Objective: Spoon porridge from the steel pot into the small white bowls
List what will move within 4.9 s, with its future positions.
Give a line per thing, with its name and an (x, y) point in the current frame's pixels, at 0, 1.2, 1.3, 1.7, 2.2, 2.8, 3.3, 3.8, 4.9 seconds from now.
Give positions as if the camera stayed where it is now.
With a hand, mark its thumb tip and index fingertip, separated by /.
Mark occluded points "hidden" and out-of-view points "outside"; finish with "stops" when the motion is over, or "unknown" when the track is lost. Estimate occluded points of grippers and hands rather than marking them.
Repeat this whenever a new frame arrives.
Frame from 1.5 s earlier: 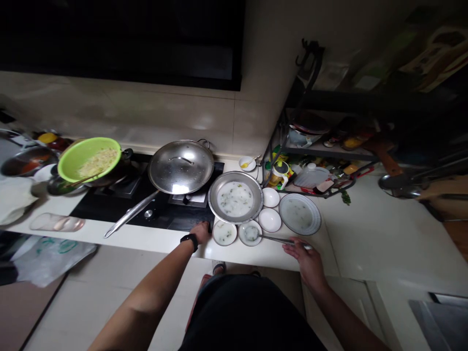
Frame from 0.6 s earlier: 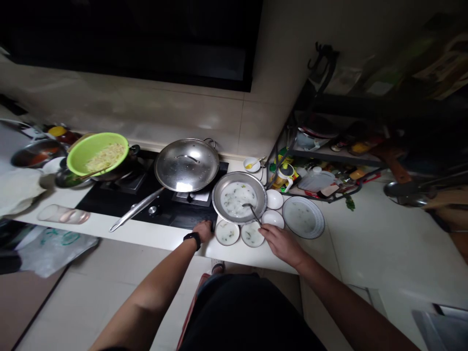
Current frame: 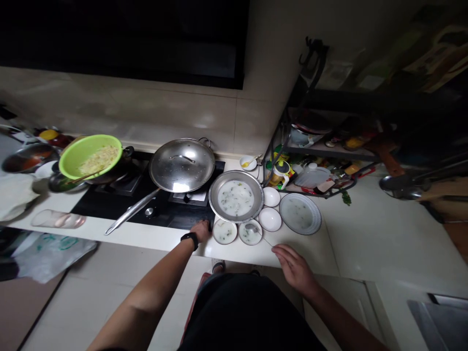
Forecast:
long-handled steel ladle: (265, 239) (267, 210) (261, 207) (263, 215) (269, 239) (274, 226) (256, 205) (269, 224) (274, 227)
right hand: (279, 255)/(271, 251) (280, 207)/(277, 209) (272, 209)/(268, 209) (279, 238)/(268, 232) (283, 246)/(278, 245) (296, 223)/(293, 224) (265, 216)/(258, 214) (287, 245)/(276, 239) (298, 226)/(295, 227)

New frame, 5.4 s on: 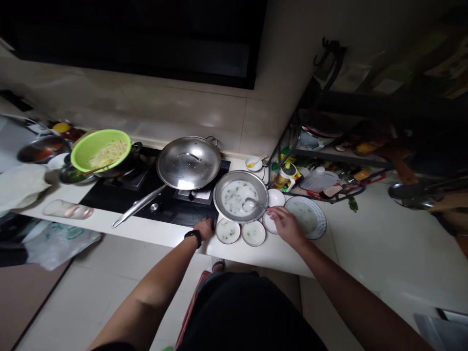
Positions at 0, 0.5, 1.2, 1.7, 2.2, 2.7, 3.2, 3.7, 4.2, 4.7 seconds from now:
long-handled steel ladle: (263, 207) (275, 233) (277, 238) (276, 212) (261, 209) (271, 237) (276, 238) (277, 215) (259, 207) (271, 237)
right hand: (272, 212)/(267, 212) (295, 247)/(285, 244) (300, 238)/(295, 238) (291, 209)/(287, 211) (272, 229)/(261, 223) (285, 252)/(277, 248) (295, 237)/(291, 238) (296, 213)/(294, 215) (271, 228)/(259, 222) (287, 250)/(277, 248)

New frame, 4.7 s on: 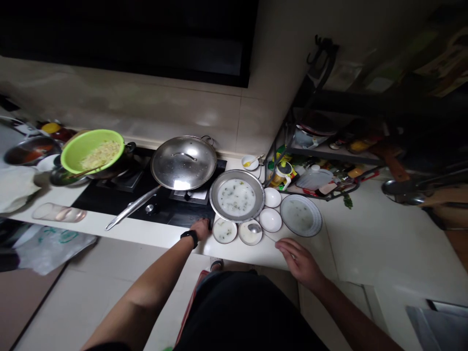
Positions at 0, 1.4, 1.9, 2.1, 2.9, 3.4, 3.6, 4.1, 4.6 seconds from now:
long-handled steel ladle: (268, 236) (254, 200) (272, 231) (268, 237) (273, 231) (258, 204) (252, 207) (266, 234) (270, 239)
right hand: (283, 249)/(274, 247) (265, 221)/(255, 216) (290, 241)/(282, 238) (281, 255)/(273, 250) (295, 230)/(293, 231) (268, 210)/(263, 209) (263, 225)/(253, 220) (284, 252)/(274, 246) (287, 239)/(283, 240)

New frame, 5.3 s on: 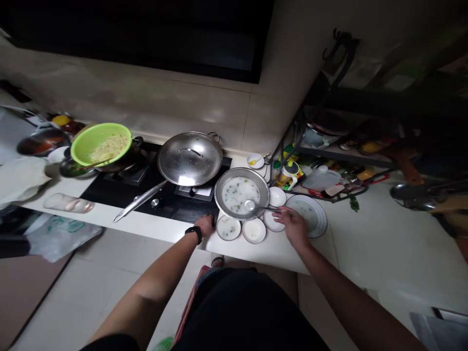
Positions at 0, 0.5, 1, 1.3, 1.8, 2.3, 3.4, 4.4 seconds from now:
long-handled steel ladle: (268, 208) (264, 214) (270, 237) (274, 239) (271, 209) (259, 206) (275, 233) (270, 218)
right hand: (283, 207)/(279, 208) (278, 238)/(268, 231) (282, 248)/(276, 244) (293, 239)/(290, 241) (287, 208)/(283, 210) (271, 228)/(260, 222) (295, 235)/(293, 235) (286, 235)/(277, 229)

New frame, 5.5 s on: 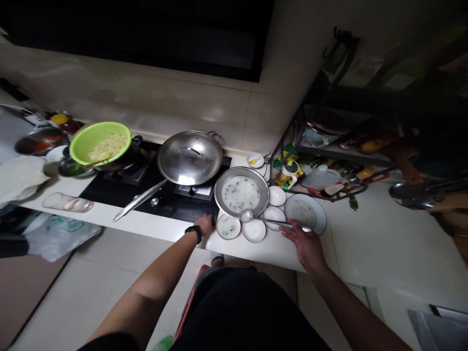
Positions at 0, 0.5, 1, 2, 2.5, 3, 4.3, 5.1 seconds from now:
long-handled steel ladle: (272, 221) (254, 198) (275, 230) (273, 219) (255, 199) (272, 219) (258, 199) (245, 229)
right hand: (292, 221)/(289, 221) (263, 219)/(252, 213) (291, 243)/(282, 240) (295, 218)/(291, 218) (266, 221)/(255, 215) (287, 230)/(279, 228) (269, 213)/(262, 209) (262, 241)/(252, 237)

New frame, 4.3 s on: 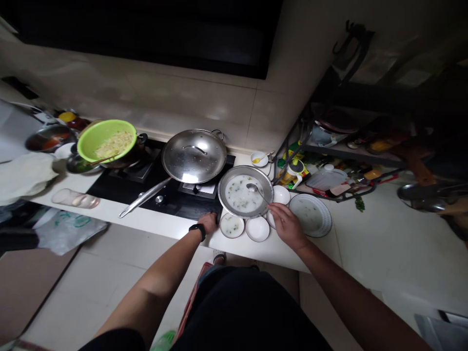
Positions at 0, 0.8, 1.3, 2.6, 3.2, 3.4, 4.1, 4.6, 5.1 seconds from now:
long-handled steel ladle: (263, 198) (249, 228) (252, 227) (260, 194) (253, 209) (248, 223) (250, 226) (265, 210) (256, 199)
right hand: (274, 212)/(266, 208) (266, 240)/(256, 237) (268, 227)/(263, 228) (271, 211)/(263, 206) (268, 225)/(259, 220) (264, 235)/(255, 231) (269, 221)/(266, 223) (283, 206)/(282, 208) (267, 219)/(256, 214)

